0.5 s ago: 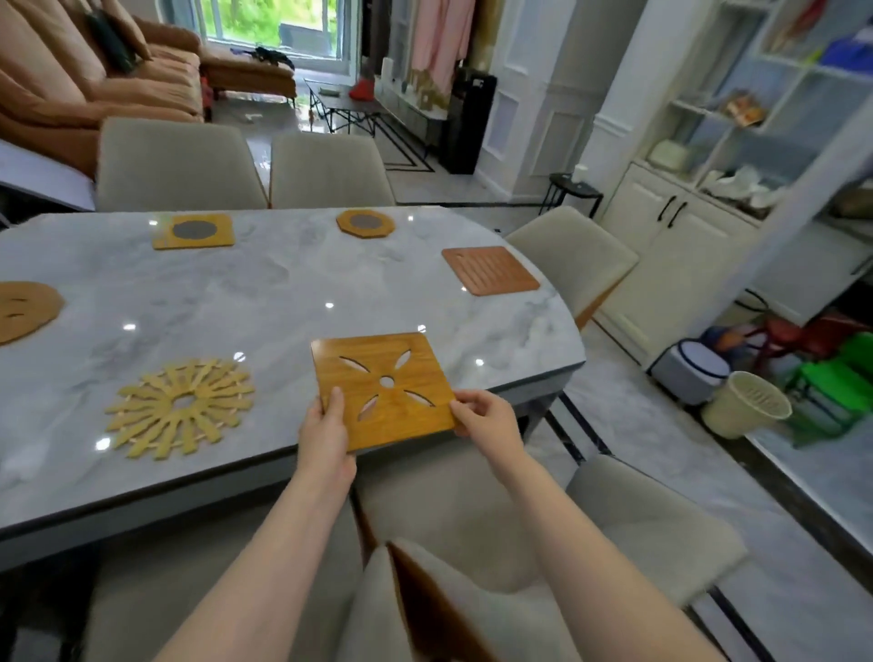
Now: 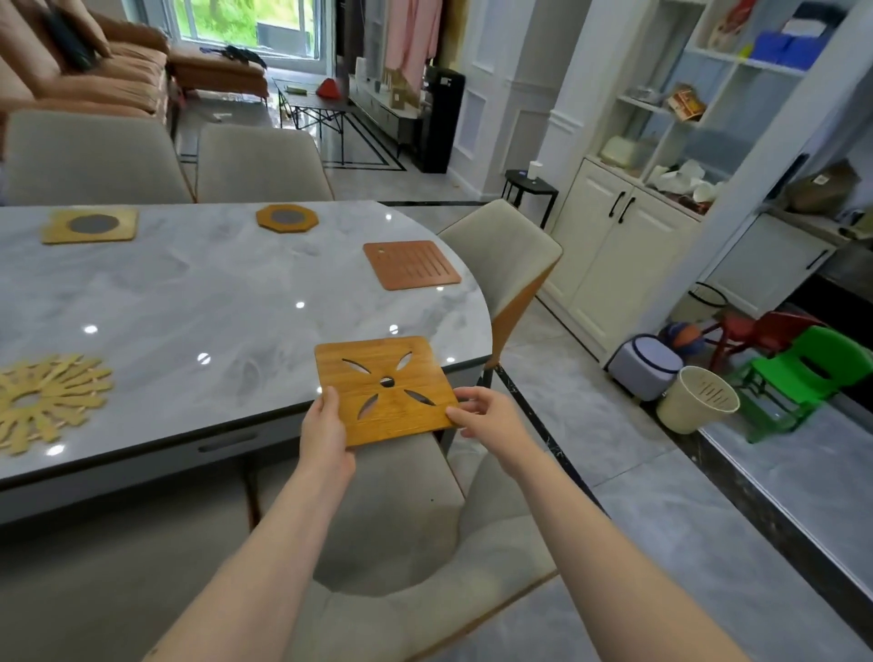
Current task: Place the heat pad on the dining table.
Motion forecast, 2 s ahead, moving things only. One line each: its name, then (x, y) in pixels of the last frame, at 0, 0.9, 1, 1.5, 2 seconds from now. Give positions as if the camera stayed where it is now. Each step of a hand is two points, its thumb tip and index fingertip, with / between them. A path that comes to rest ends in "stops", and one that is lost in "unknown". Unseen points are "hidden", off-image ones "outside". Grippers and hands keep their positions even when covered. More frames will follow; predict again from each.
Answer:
square wooden heat pad with petal cutouts: (386, 386) (349, 335) (347, 332) (345, 337) (344, 341)
left hand: (331, 386)/(349, 379) (347, 351)/(324, 349) (357, 354)/(321, 345) (338, 371)/(309, 352) (333, 374)/(306, 354)
right hand: (448, 411)/(452, 395) (380, 349)/(389, 338) (378, 346)/(386, 335) (375, 358)/(377, 345) (375, 364)/(381, 352)

